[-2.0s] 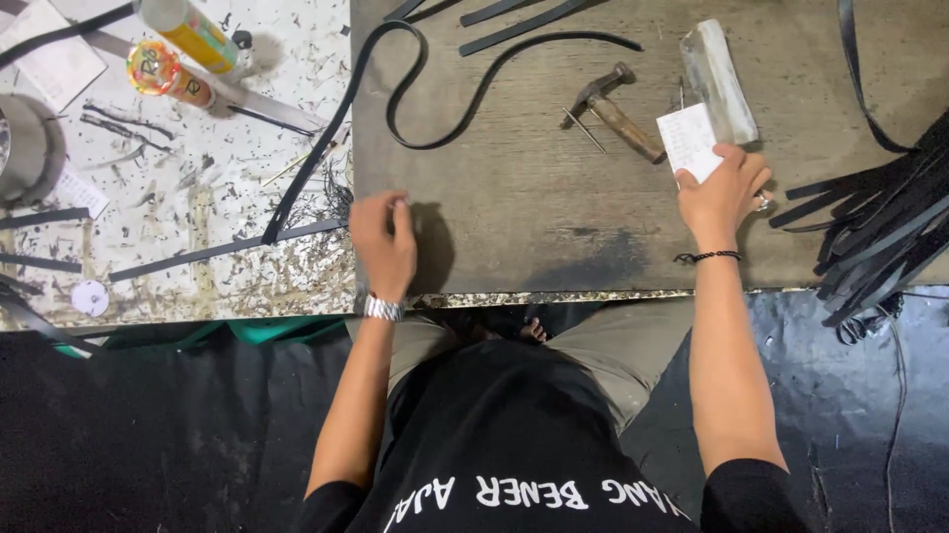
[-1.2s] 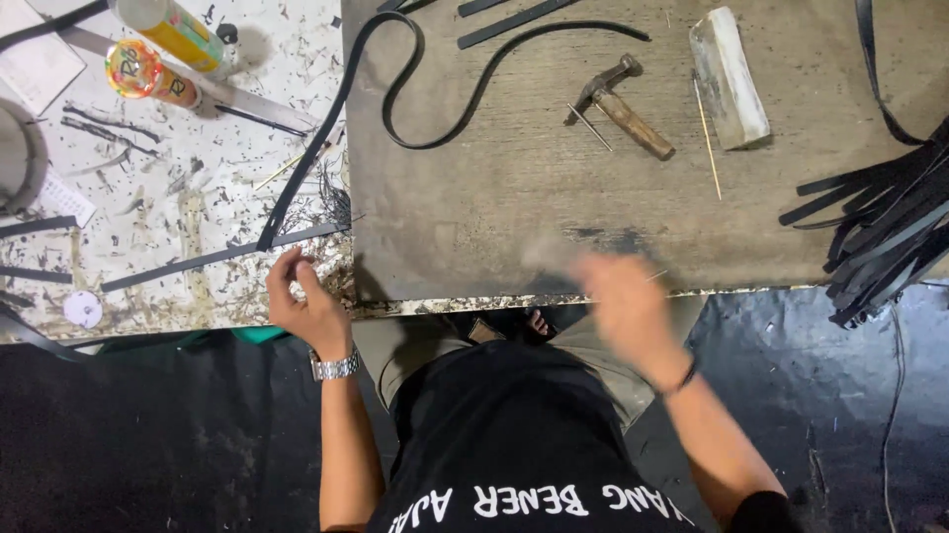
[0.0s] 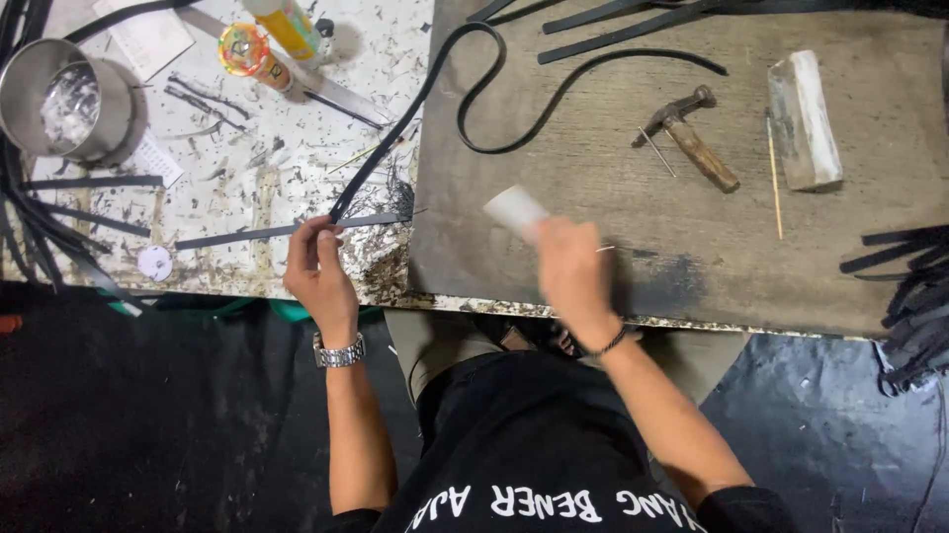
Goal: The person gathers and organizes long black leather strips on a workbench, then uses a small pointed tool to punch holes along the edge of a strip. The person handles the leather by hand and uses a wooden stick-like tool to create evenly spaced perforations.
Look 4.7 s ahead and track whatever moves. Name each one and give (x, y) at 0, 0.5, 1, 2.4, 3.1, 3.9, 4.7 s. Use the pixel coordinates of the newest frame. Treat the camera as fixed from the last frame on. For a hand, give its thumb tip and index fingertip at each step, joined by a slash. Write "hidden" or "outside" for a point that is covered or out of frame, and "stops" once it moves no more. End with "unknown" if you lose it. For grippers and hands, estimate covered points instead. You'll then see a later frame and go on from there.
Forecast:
white paper note: (516, 212) (628, 246) (796, 169) (781, 163) stops
long black leather strip: (463, 130) (463, 130) (463, 130) (463, 130) (463, 130) (676, 162) outside
left hand: (327, 231)/(331, 216) (480, 218)/(489, 210) (532, 221)/(537, 211) (698, 276)/(705, 278) (527, 223)/(538, 216) (520, 248)/(527, 254) (601, 265)/(584, 272)
right hand: (532, 257)/(520, 253) (648, 288)/(648, 286) (812, 193)/(840, 176) (841, 276)/(830, 291) (550, 159)/(535, 135) (786, 84)/(760, 78) outside

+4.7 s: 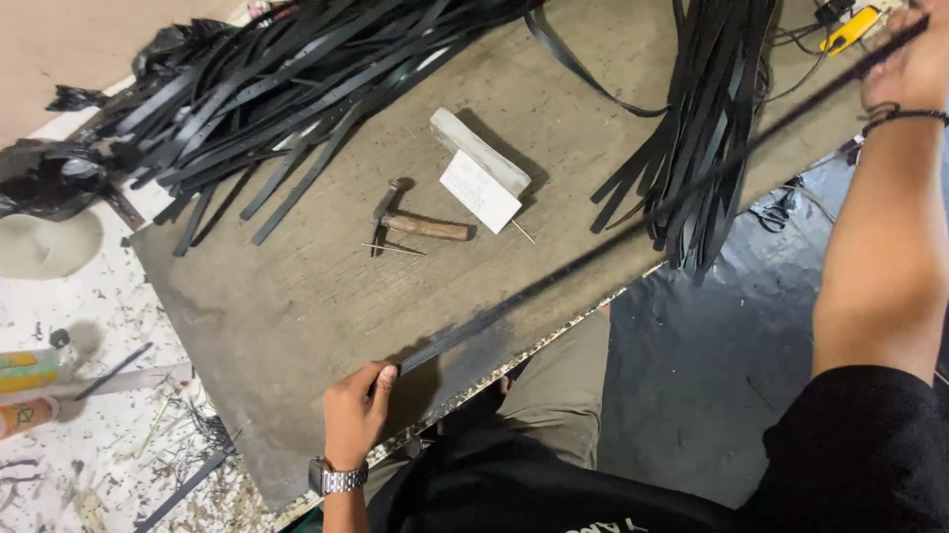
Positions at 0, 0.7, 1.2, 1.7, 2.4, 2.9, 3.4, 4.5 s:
long black leather strip: (660, 212) (596, 247) (533, 290) (533, 290) (533, 290) (533, 290) (533, 290) (512, 286)
long black leather strip: hidden hidden (640, 151) (620, 168) (514, 244) (525, 244) (522, 248) (508, 256)
left hand: (390, 371)/(393, 377) (406, 368)/(403, 368) (345, 410)/(345, 390) (321, 417)/(329, 403) (290, 419)/(296, 413) (349, 396)/(344, 394) (339, 407)/(345, 400) (332, 402)/(331, 396)
right hand: (929, 5)/(907, 18) (621, 186)/(630, 193) (591, 190)/(607, 174) (562, 233)/(559, 226) (387, 367)/(379, 373) (468, 303)/(461, 298) (466, 317)/(452, 313) (411, 335)/(414, 333)

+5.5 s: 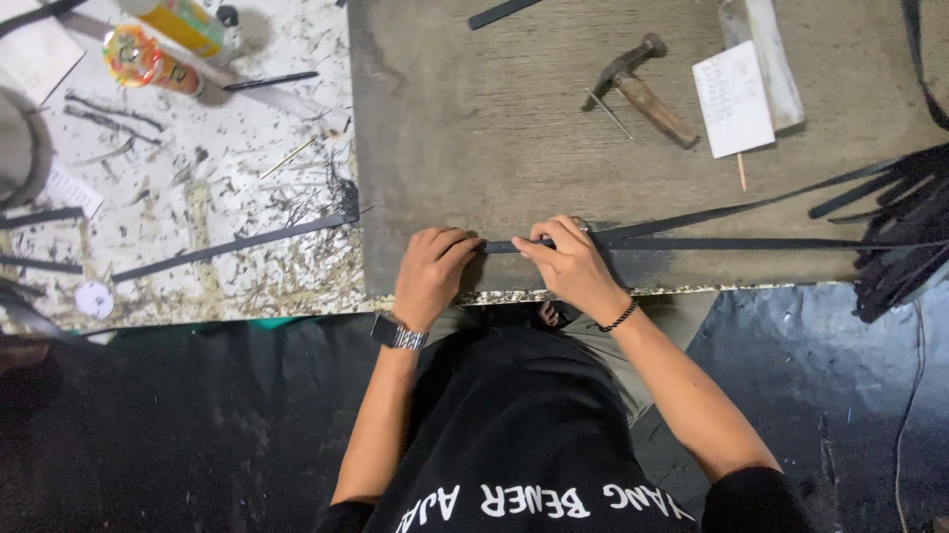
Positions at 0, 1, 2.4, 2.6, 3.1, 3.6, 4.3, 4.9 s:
long black leather strip: (741, 243) (739, 250) (754, 224) (754, 220) (738, 226) (695, 238) (711, 250) (678, 259)
long black leather strip: (741, 207) (746, 213) (765, 211) (761, 209) (744, 212) (709, 220) (723, 221) (692, 233)
right hand: (524, 249)/(515, 246) (631, 236)/(626, 228) (667, 232)/(657, 225) (646, 236)/(641, 225) (591, 240)/(583, 231) (496, 226)/(499, 218) (332, 165)/(337, 176) (333, 185)/(335, 178)

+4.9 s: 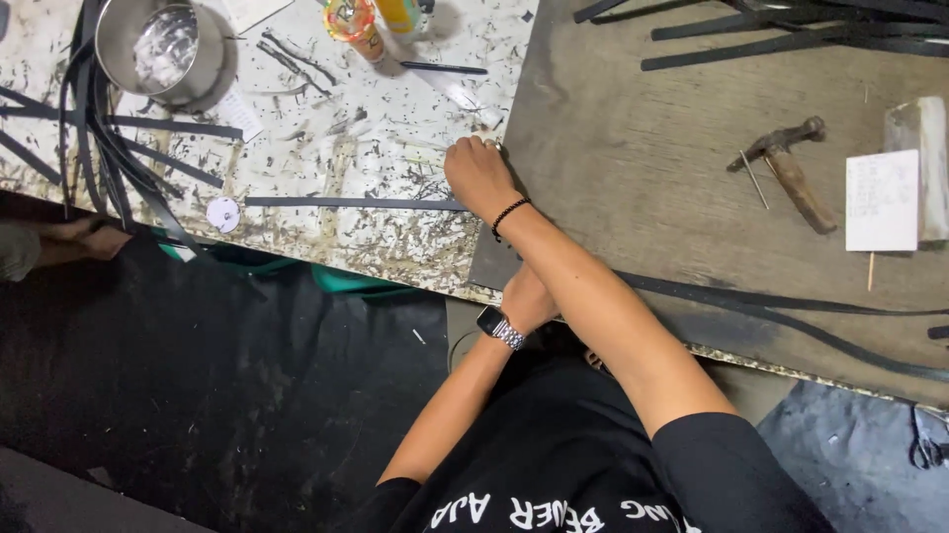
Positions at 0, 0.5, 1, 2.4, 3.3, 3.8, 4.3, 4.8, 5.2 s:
long black leather strip: (801, 326) (819, 323) (824, 323) (817, 325) (812, 323) stops
long black leather strip: (816, 305) (830, 293) (835, 293) (828, 293) stops
pointed wooden stick tool: hidden (626, 116) hidden (646, 249) (641, 291) (642, 290) (641, 289) (632, 269) (621, 266)
left hand: (558, 271)/(565, 254) (579, 266)/(590, 261) stops
right hand: (455, 171)/(460, 165) (616, 154)/(614, 149) (650, 216)/(637, 218) (641, 240)/(633, 237) (624, 274)/(618, 273) (623, 272)/(618, 273) (623, 271)/(619, 268) (615, 264)/(606, 259) (601, 263)/(597, 265)

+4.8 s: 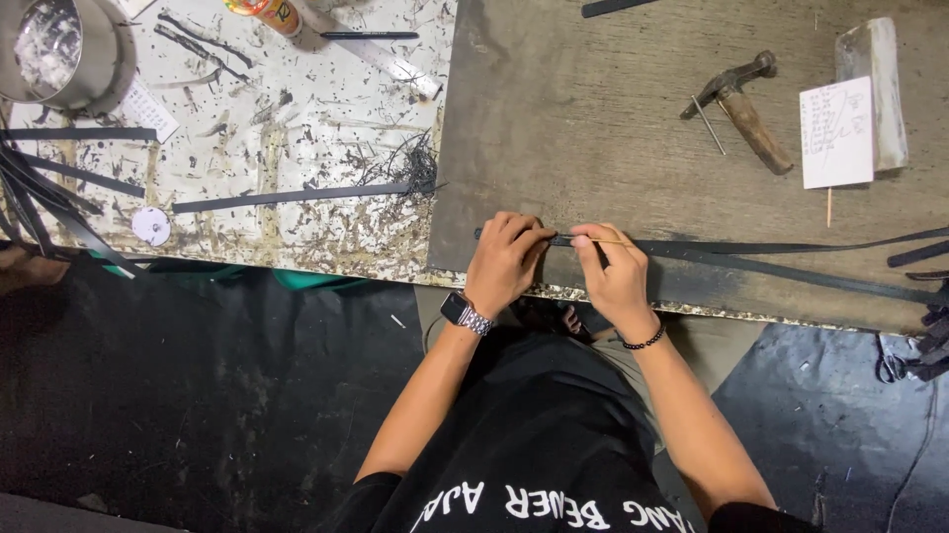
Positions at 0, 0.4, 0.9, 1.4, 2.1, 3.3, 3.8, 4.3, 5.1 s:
long black leather strip: (789, 247) (787, 248) (790, 248) (787, 245) (788, 244) (808, 247) stops
pointed wooden stick tool: (596, 240) (586, 237) (598, 236) (601, 239) (615, 244) (653, 247) (624, 239) (650, 235) (657, 243)
left hand: (545, 241)/(551, 235) (544, 242)/(551, 235) (545, 242)/(551, 236) (545, 242)/(552, 235) (545, 241)/(552, 234) (579, 243)/(580, 240) stops
right hand: (579, 236)/(570, 232) (566, 236)/(562, 238) (575, 235)/(573, 236) (580, 236)/(577, 238) (597, 243)/(596, 236) (637, 242)/(622, 230) (600, 231)/(598, 250) (620, 228)/(615, 246) (634, 234)/(625, 248)

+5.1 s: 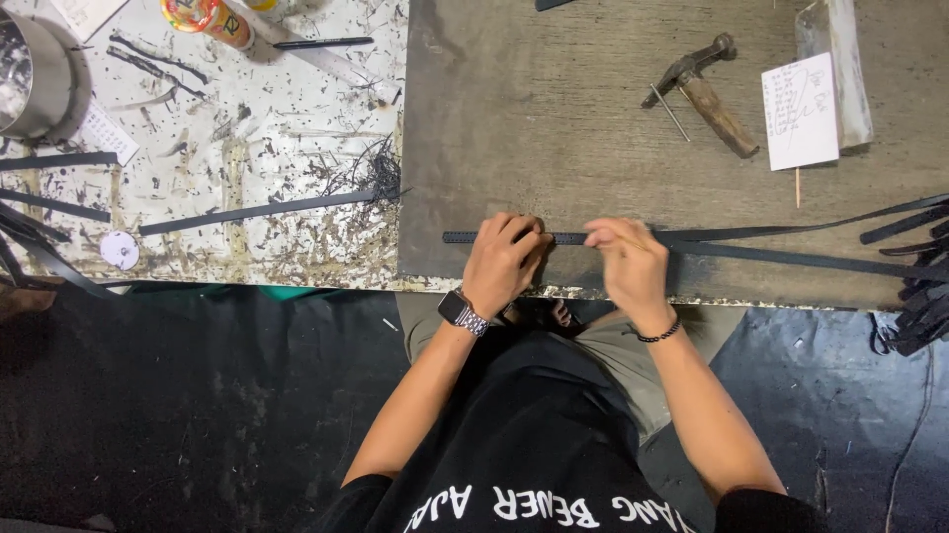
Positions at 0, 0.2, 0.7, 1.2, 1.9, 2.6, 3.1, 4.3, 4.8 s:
long black leather strip: (756, 255) (760, 256) (773, 252) (776, 252) (770, 253) (775, 254) (774, 252) (790, 254) (796, 252)
long black leather strip: (762, 231) (764, 232) (779, 231) (782, 232) (776, 231) (781, 233) (780, 231) (798, 231) (804, 230)
pointed wooden stick tool: (620, 237) (644, 244) (646, 250) (646, 251) (677, 245) (631, 240) (657, 235) (686, 238) (680, 237)
left hand: (542, 244)/(546, 239) (544, 244)/(547, 240) (547, 243)/(550, 241) (582, 244)/(585, 237) (578, 246)/(579, 243) (576, 248)/(576, 244) (576, 248)/(579, 245) (578, 248)/(598, 242) (614, 245)/(615, 241)
right hand: (597, 228)/(590, 243) (613, 244)/(618, 235) (627, 243)/(622, 245) (629, 242)/(626, 244) (660, 236)/(643, 223) (601, 234)/(603, 240) (624, 228)/(623, 235) (650, 246)/(650, 241) (659, 239)/(649, 246)

